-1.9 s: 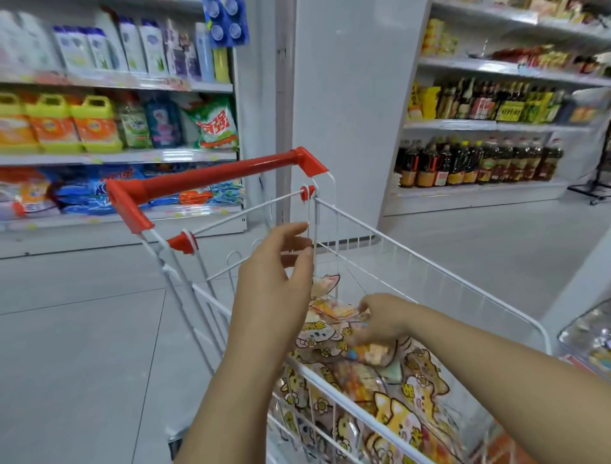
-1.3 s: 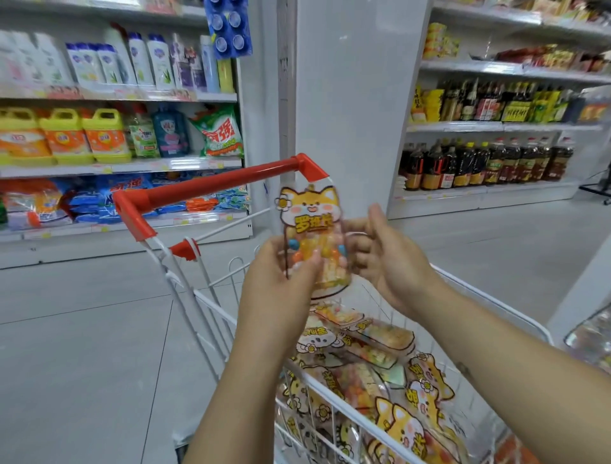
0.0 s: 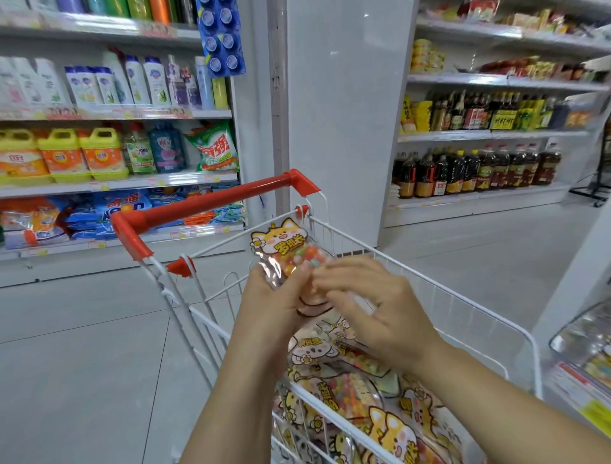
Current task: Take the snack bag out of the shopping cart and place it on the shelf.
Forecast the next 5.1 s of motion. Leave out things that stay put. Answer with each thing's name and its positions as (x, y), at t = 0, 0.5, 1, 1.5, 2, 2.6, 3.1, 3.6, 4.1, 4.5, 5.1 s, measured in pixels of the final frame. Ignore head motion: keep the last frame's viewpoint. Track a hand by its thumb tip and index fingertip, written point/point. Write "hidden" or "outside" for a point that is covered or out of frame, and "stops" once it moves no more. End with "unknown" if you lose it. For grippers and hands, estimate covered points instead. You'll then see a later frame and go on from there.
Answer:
fox-shaped bag of colorful candy: (294, 263) (291, 261) (309, 272) (446, 298) (592, 333) outside (610, 364) (604, 355) (604, 351) outside outside
bunch of fox-shaped candy bags: (361, 354) (360, 346) (390, 274) (513, 322) outside outside outside outside stops
left hand: (311, 267)/(305, 256) (298, 265)/(281, 250) (315, 274)/(294, 248) (462, 306)/(435, 280) outside outside outside outside outside outside outside/(605, 365)
right hand: (330, 287)/(313, 281) (376, 370)/(370, 338) (416, 275)/(420, 291) (500, 382)/(482, 313) outside outside outside outside outside outside outside

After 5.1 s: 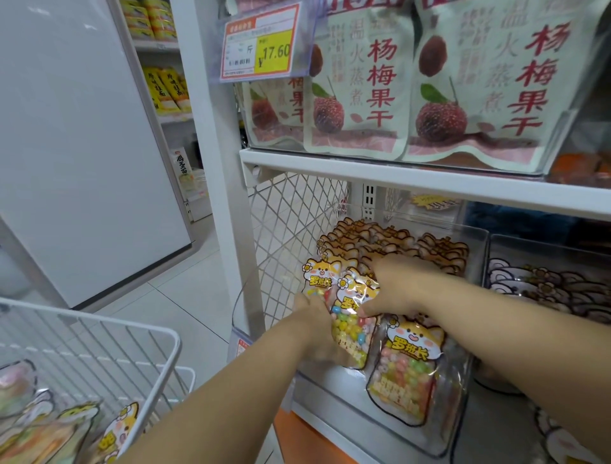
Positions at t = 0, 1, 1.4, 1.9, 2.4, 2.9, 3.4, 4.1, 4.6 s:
bunch of fox-shaped candy bags: (353, 320) (359, 319) (353, 319) (344, 330) (330, 379) hidden hidden hidden hidden
left hand: (355, 360)/(319, 299) (369, 358)/(337, 281) (357, 364)/(328, 302) (352, 363)/(311, 311) (289, 361)/(263, 312) outside outside outside outside
right hand: (355, 315)/(378, 289) (362, 306)/(373, 277) (352, 310)/(374, 271) (351, 308)/(368, 263) (290, 328)/(293, 298) outside outside outside outside

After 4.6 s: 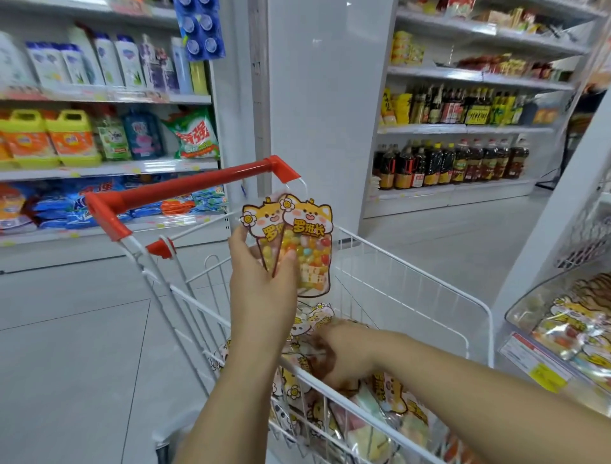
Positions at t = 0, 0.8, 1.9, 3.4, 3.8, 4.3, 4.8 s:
pair of fox-shaped candy bags: (294, 245) (283, 242) (432, 275) (560, 345) (561, 349) (582, 340) (570, 346)
fox-shaped bag of colorful candy: (320, 362) (353, 304) (542, 318) outside outside outside outside
left hand: (291, 254)/(253, 219) (281, 248)/(238, 220) (424, 278)/(376, 231) (571, 352)/(550, 324) (576, 357)/(551, 325) (549, 333)/(548, 280) (570, 367)/(545, 309)
right hand: (318, 397)/(315, 344) (349, 294)/(367, 302) (513, 306)/(500, 292) outside/(579, 384) outside/(592, 394) outside/(593, 400) outside/(598, 391)

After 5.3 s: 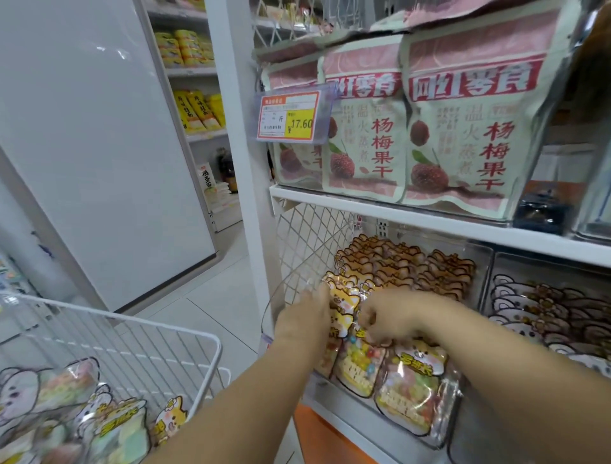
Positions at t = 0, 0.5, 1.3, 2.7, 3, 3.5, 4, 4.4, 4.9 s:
left hand: (310, 323)/(319, 290) (332, 347)/(317, 325) (324, 337)/(316, 325) (346, 350)/(322, 313) (361, 347)/(325, 311) (363, 349)/(323, 308) (339, 343)/(318, 312) stops
right hand: (372, 339)/(375, 332) (331, 279)/(347, 277) (350, 274)/(362, 277) (380, 337)/(399, 301) (406, 355)/(400, 292) (405, 337)/(407, 292) (347, 266)/(360, 266) (362, 268)/(332, 265) (350, 262)/(352, 256)

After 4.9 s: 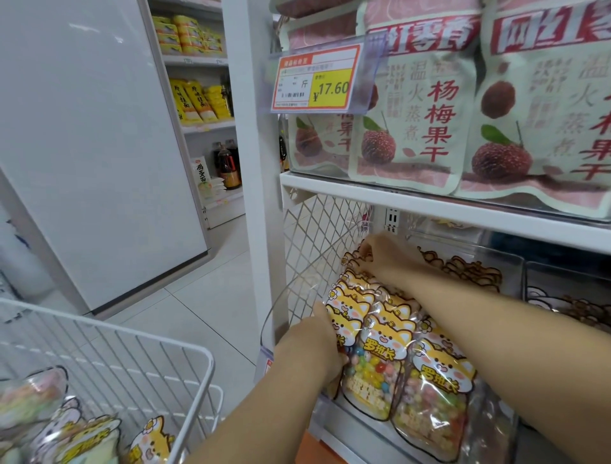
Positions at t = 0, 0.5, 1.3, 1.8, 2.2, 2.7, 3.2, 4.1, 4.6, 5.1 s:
pair of fox-shaped candy bags: (343, 330) (342, 331) (345, 323) (348, 332) (343, 325) (328, 398) hidden hidden hidden hidden
left hand: (344, 356)/(324, 322) (344, 355)/(324, 323) (324, 341)/(327, 311) (340, 369)/(330, 354) (337, 362)/(327, 329) (314, 375)/(293, 337) outside outside outside outside
right hand: (358, 266)/(360, 260) (378, 259)/(368, 259) (365, 256)/(365, 262) (388, 405)/(368, 384) (397, 398)/(364, 375) (309, 372)/(298, 370) outside outside outside outside

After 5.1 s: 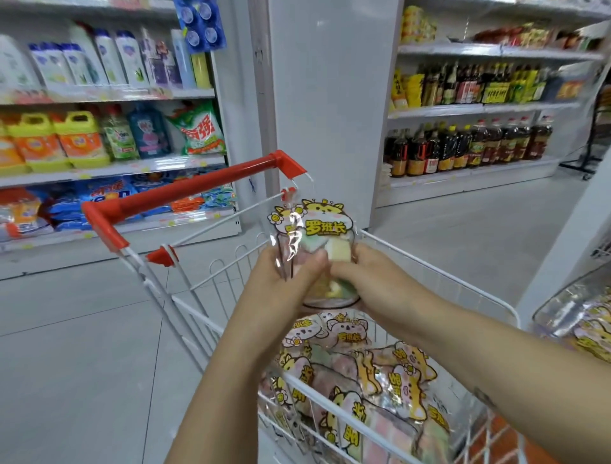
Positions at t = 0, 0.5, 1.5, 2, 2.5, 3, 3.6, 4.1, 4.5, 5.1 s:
pair of pastel marshmallow bags: (317, 254) (303, 252) (314, 247) outside hidden hidden hidden hidden hidden hidden
pair of pink and yellow marshmallow bags: (372, 430) (378, 430) (453, 310) hidden hidden hidden hidden hidden hidden hidden
left hand: (320, 250)/(314, 252) (300, 252)/(291, 249) (316, 252)/(301, 243) outside unknown
right hand: (316, 266)/(312, 253) (363, 440)/(375, 404) (430, 306)/(430, 302) unknown

